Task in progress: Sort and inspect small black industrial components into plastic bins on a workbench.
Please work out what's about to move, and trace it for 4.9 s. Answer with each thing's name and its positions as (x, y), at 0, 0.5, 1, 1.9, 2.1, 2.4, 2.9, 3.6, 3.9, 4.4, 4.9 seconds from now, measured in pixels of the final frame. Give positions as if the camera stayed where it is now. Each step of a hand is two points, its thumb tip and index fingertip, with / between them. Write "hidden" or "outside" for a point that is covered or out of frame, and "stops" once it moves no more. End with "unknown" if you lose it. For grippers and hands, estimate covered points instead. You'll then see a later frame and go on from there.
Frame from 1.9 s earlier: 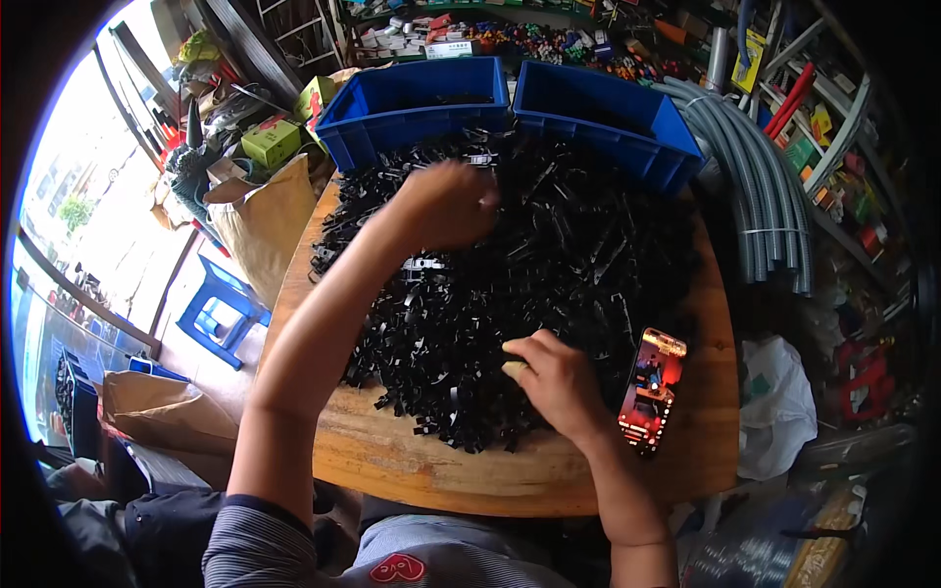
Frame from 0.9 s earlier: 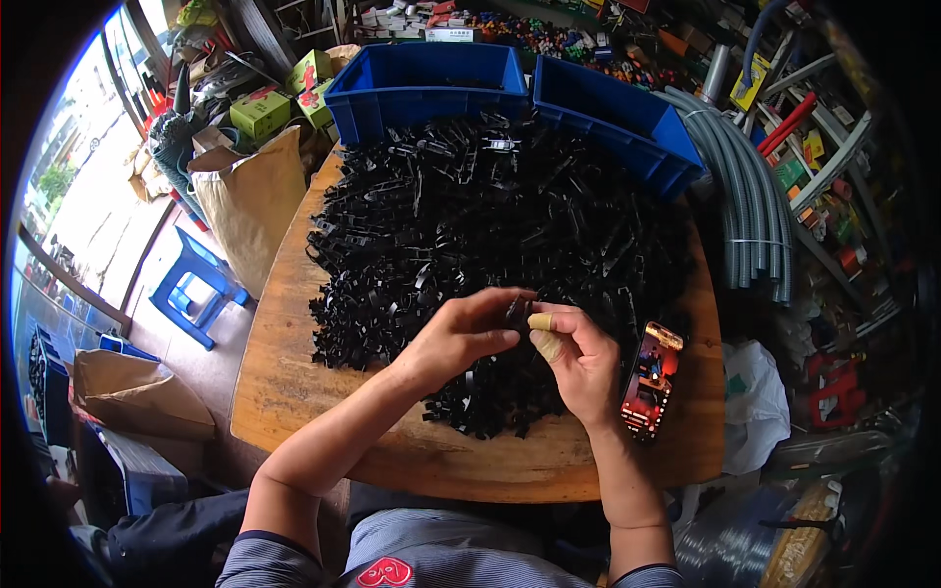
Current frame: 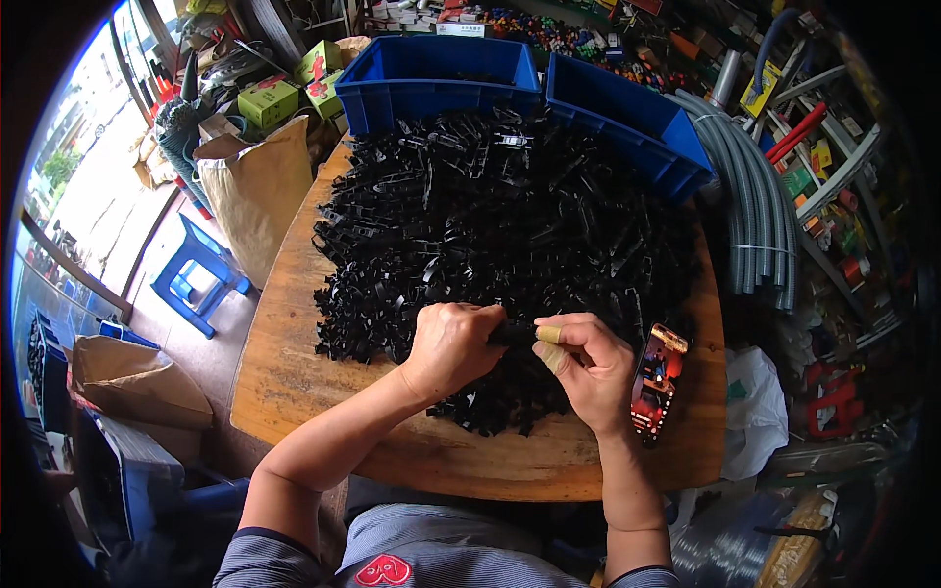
black plastic component: (513, 332) (504, 345) (503, 354) hidden hidden hidden hidden hidden hidden hidden hidden
black plastic component: hidden hidden hidden hidden hidden hidden (505, 264) (517, 330) (518, 330) (510, 343) (502, 356)
left hand: (505, 338)/(485, 332) (483, 348)/(480, 338) (499, 357)/(489, 346) (485, 253)/(483, 246) (470, 249)/(480, 244) (475, 283)/(487, 271) (505, 288)/(499, 270) (517, 337)/(484, 332) (514, 337)/(484, 329) (494, 356)/(483, 340) (505, 372)/(484, 350)
right hand: (541, 345)/(548, 332) (520, 362)/(517, 333) (519, 363)/(515, 334) (546, 349)/(542, 334) (551, 339)/(549, 325) (541, 323)/(536, 315) (563, 314)/(559, 302) (546, 344)/(552, 331) (546, 342)/(553, 334) (534, 361)/(530, 337) (529, 360)/(508, 330)

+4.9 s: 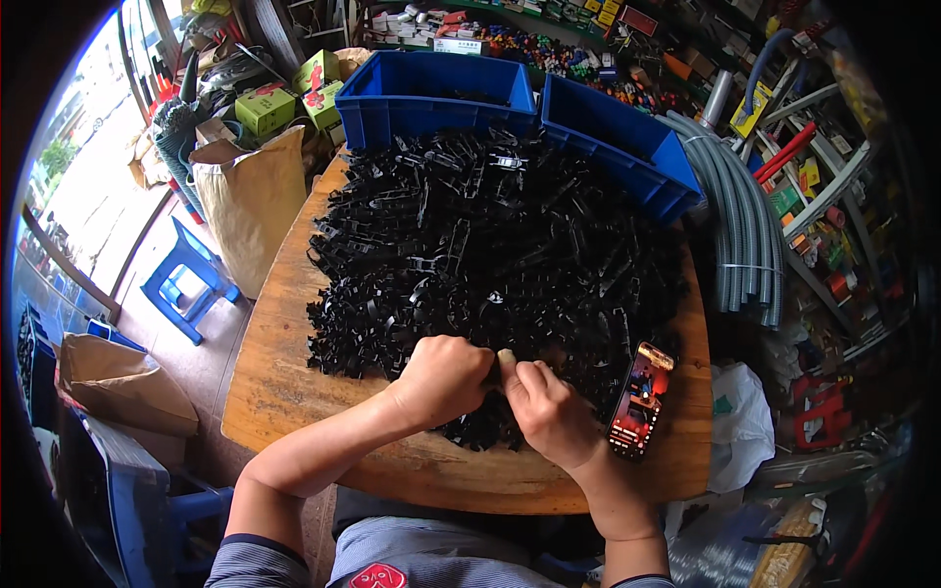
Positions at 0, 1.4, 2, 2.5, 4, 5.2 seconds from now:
black plastic component: hidden (494, 262) (515, 351) (508, 369) hidden hidden
left hand: (496, 389)/(476, 367) (492, 292)/(481, 269) (519, 360)/(491, 353) (496, 375)/(484, 362) (86, 450)/(64, 409) (407, 227)/(430, 210)
right hand: (520, 378)/(501, 348) (564, 331)/(567, 312) (546, 355)/(553, 332) (522, 378)/(521, 353) (511, 373)/(509, 345) (510, 357)/(509, 337)

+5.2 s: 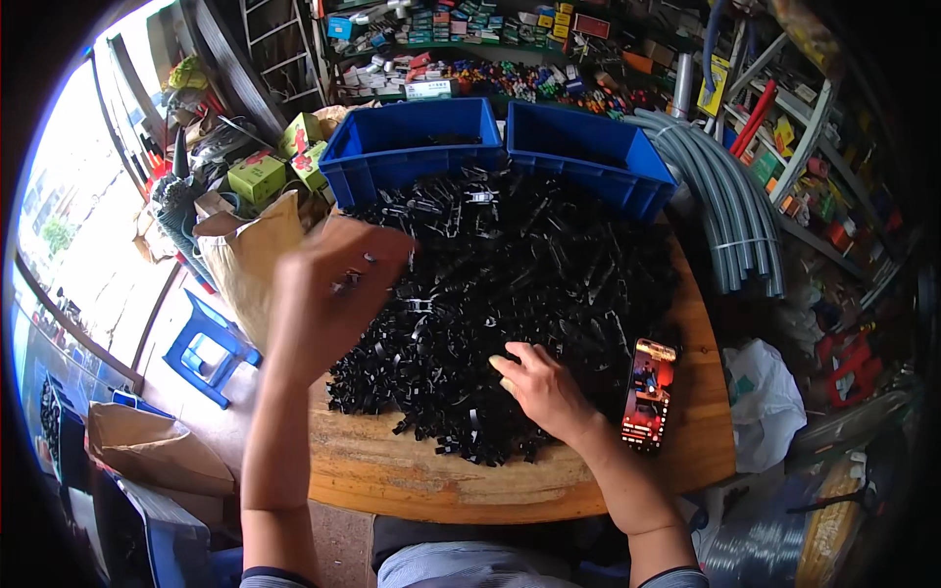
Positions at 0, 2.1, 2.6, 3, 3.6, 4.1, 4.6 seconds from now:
black plastic component: hidden (489, 365) (488, 387) (485, 394) (522, 104) hidden hidden
left hand: (378, 273)/(394, 254) (498, 372)/(472, 371) (485, 397)/(470, 384) (493, 409)/(476, 392) (539, 112)/(516, 117) (478, 281)/(477, 269) (460, 284)/(465, 274)
right hand: (508, 374)/(503, 356) (510, 370)/(519, 361) (497, 399)/(496, 376) (504, 402)/(491, 373) (505, 370)/(503, 348) (512, 361)/(516, 342) (525, 361)/(523, 347)

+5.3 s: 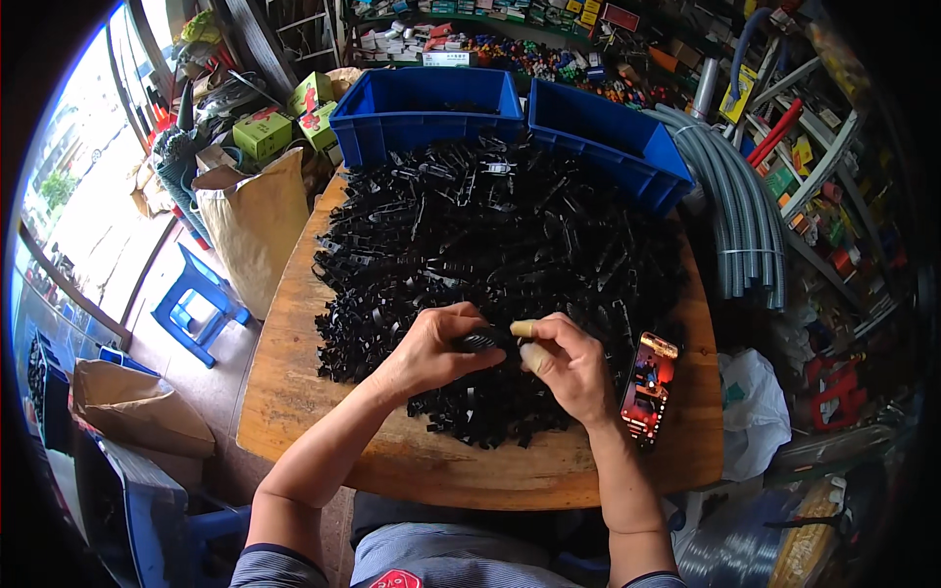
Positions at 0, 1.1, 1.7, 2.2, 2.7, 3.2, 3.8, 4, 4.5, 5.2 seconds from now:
black plastic component: (487, 341) (498, 354) (489, 382) (484, 384) (579, 117) hidden hidden hidden hidden hidden
black plastic component: hidden hidden hidden hidden hidden hidden (506, 319) (491, 313) (512, 355) (505, 351)
left hand: (493, 362)/(493, 339) (498, 365)/(469, 356) (474, 396)/(465, 376) (491, 399)/(467, 385) (589, 132)/(567, 136) (493, 281)/(504, 264) (484, 324)/(503, 296) (481, 330)/(500, 291) (503, 363)/(500, 346) (499, 361)/(475, 354)
right hand: (529, 346)/(527, 334) (526, 360)/(534, 352) (506, 391)/(502, 370) (508, 396)/(491, 364) (537, 344)/(546, 336) (546, 329)/(552, 323) (532, 340)/(530, 327) (538, 345)/(533, 332) (531, 342)/(536, 328) (535, 360)/(540, 349)

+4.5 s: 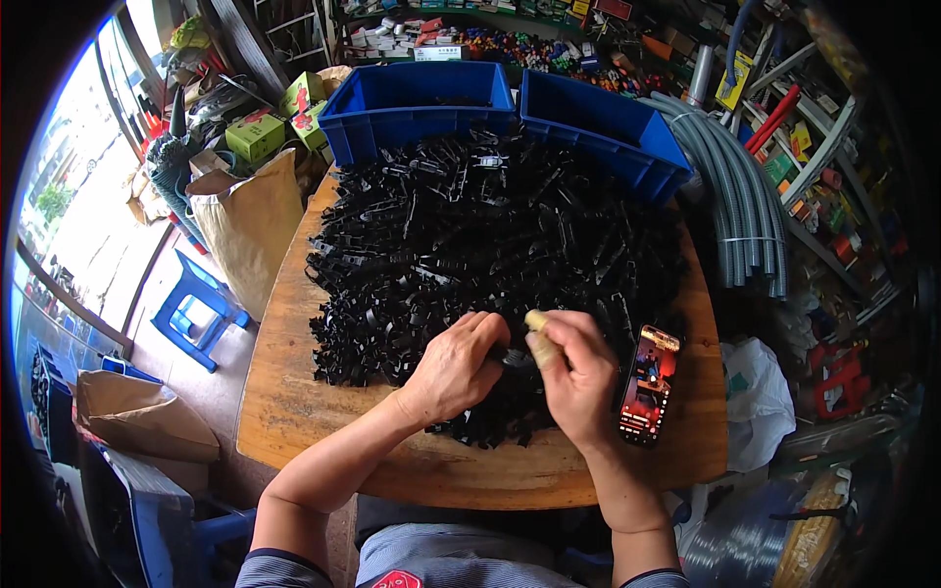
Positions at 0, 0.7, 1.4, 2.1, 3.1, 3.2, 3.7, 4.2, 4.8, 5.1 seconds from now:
black plastic component: (509, 353) (501, 349) (495, 375) hidden hidden hidden hidden hidden hidden hidden
black plastic component: hidden hidden hidden hidden (482, 305) (479, 324) (486, 326) (495, 356) (486, 368) (478, 386)
left hand: (500, 362)/(496, 344) (496, 359)/(471, 353) (489, 381)/(475, 367) (479, 303)/(448, 313) (471, 306)/(482, 293) (460, 316)/(477, 292) (495, 350)/(505, 319) (498, 363)/(475, 355) (481, 379)/(471, 364) (484, 391)/(468, 371)
right hand: (527, 340)/(532, 325) (532, 358)/(537, 347) (513, 387)/(509, 363) (577, 343)/(578, 326) (556, 344)/(550, 324) (545, 341)/(541, 324) (529, 354)/(535, 342) (519, 368)/(530, 358) (494, 391)/(494, 358) (497, 399)/(491, 366)

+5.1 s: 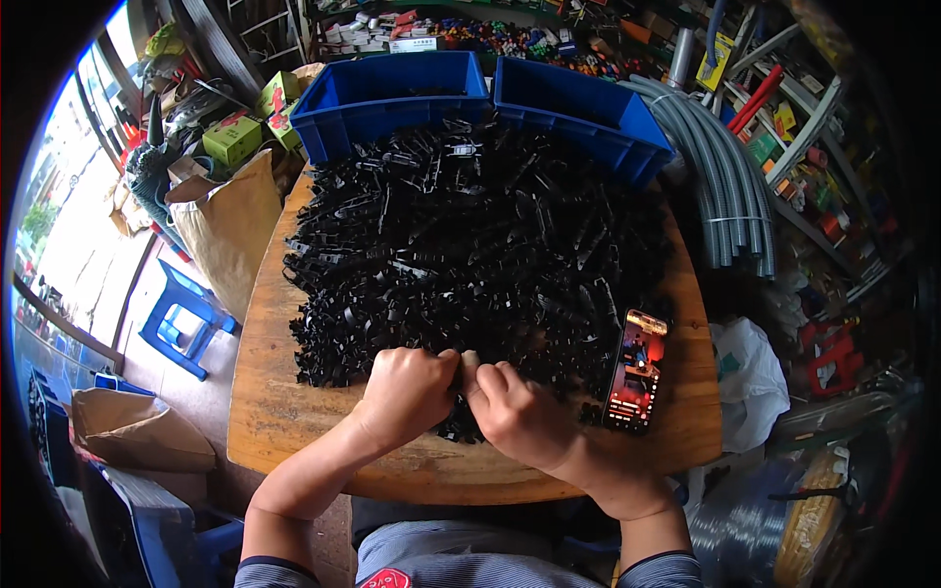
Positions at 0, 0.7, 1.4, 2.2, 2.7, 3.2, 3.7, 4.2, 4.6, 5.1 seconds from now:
black plastic component: hidden hidden (482, 282) (482, 324) (484, 333) (480, 342) (473, 365) (460, 380) (543, 101) hidden
left hand: (465, 385)/(448, 365) (536, 188)/(519, 184) (480, 285)/(475, 279) (481, 342)/(484, 335) (489, 357)/(490, 349) (489, 354)/(459, 348) (464, 367)/(451, 357) (456, 376)/(443, 362) (557, 118)/(549, 124) (513, 241)/(527, 225)
right hand: (480, 392)/(471, 358) (547, 363)/(546, 346) (525, 332)/(523, 315) (494, 347)/(508, 339) (505, 345)/(507, 323) (508, 347)/(515, 334) (483, 378)/(481, 349) (484, 381)/(476, 352) (541, 352)/(535, 339) (554, 333)/(543, 317)

